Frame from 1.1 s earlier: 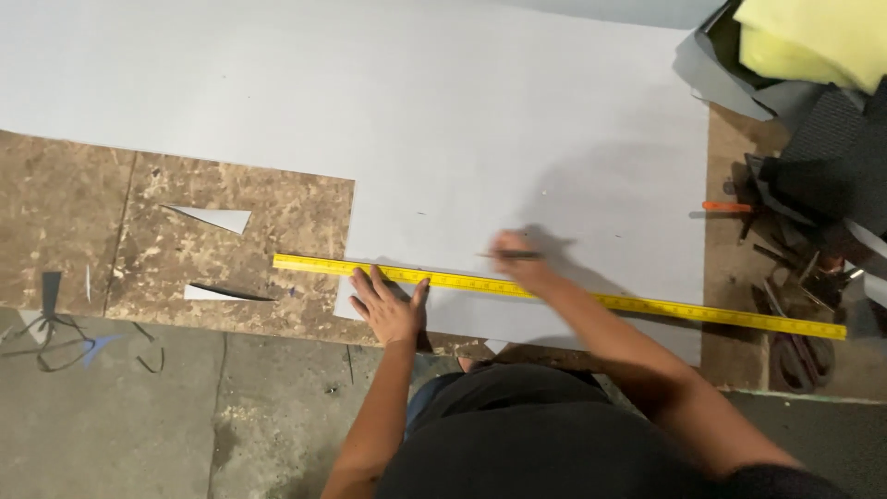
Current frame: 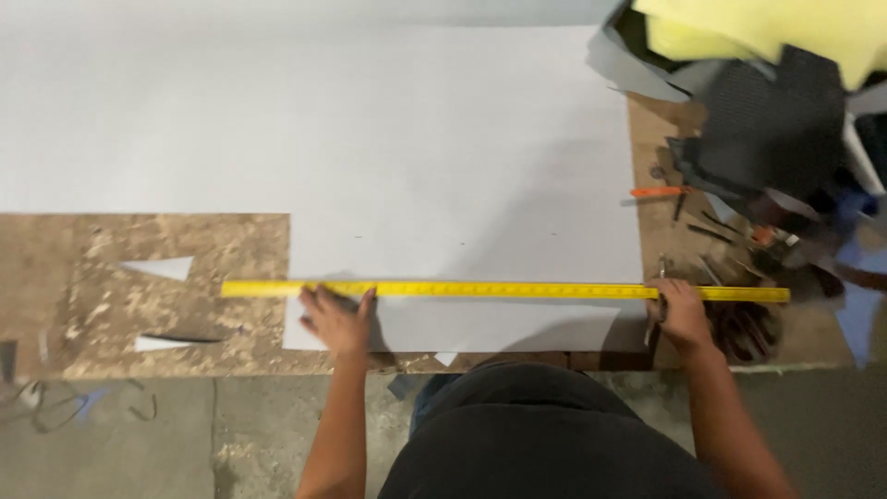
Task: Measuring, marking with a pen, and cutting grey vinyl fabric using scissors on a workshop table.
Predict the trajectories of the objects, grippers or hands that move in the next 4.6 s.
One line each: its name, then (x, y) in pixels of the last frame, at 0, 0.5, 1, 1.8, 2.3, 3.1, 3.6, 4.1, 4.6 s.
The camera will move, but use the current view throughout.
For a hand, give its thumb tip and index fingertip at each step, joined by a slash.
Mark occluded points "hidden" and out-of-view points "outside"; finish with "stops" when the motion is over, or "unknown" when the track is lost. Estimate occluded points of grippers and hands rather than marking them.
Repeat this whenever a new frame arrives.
long yellow ruler: (506, 291) (487, 210) (442, 251) (450, 246) (448, 243) (458, 237) (433, 225) (435, 222) (455, 216)
dark pen: (657, 313) (630, 247) (610, 248) (498, 211) (359, 230) (646, 239) (637, 225) (575, 187) (319, 199)
left hand: (376, 292)/(319, 284) (355, 240)/(294, 244) (369, 249)/(320, 249) (378, 250)/(321, 244) (380, 250)/(327, 241) (368, 236)/(308, 233) (364, 226)/(304, 221) (367, 225)/(305, 218) (370, 222)/(309, 216)
right hand: (643, 302)/(646, 282) (609, 249)/(612, 245) (597, 255)/(594, 244) (492, 209)/(482, 205) (346, 235)/(344, 232) (633, 245)/(633, 232) (624, 229)/(626, 217) (567, 182)/(558, 175) (305, 203)/(306, 205)

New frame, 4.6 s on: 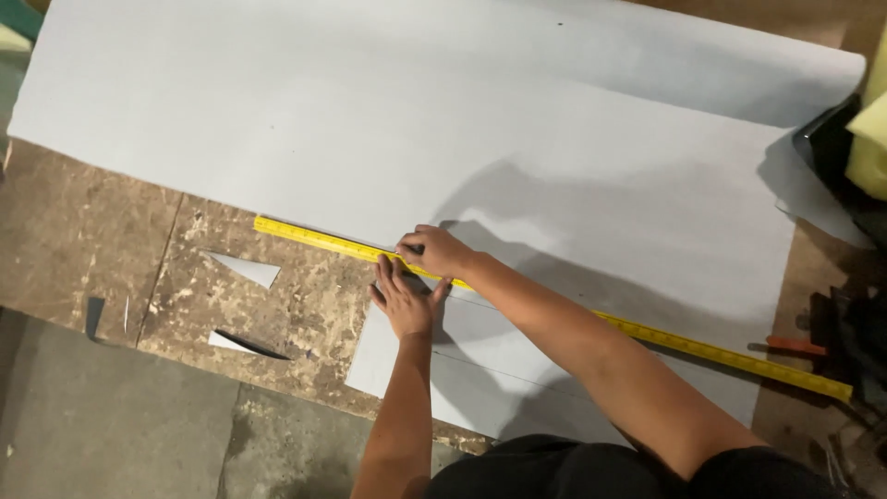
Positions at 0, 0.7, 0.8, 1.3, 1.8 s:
long yellow ruler: (547, 304) (505, 294) (505, 295) (714, 307) (770, 299)
dark pen: (412, 248) (791, 373) (722, 347) (820, 438) outside
left hand: (455, 281)/(395, 258) (450, 282)/(393, 261) (448, 282)/(391, 263) (532, 432)/(539, 419) (661, 481)/(671, 467)
right hand: (397, 251)/(397, 249) (763, 363)/(760, 349) (695, 352)/(700, 336) (792, 419)/(819, 411) (869, 370)/outside

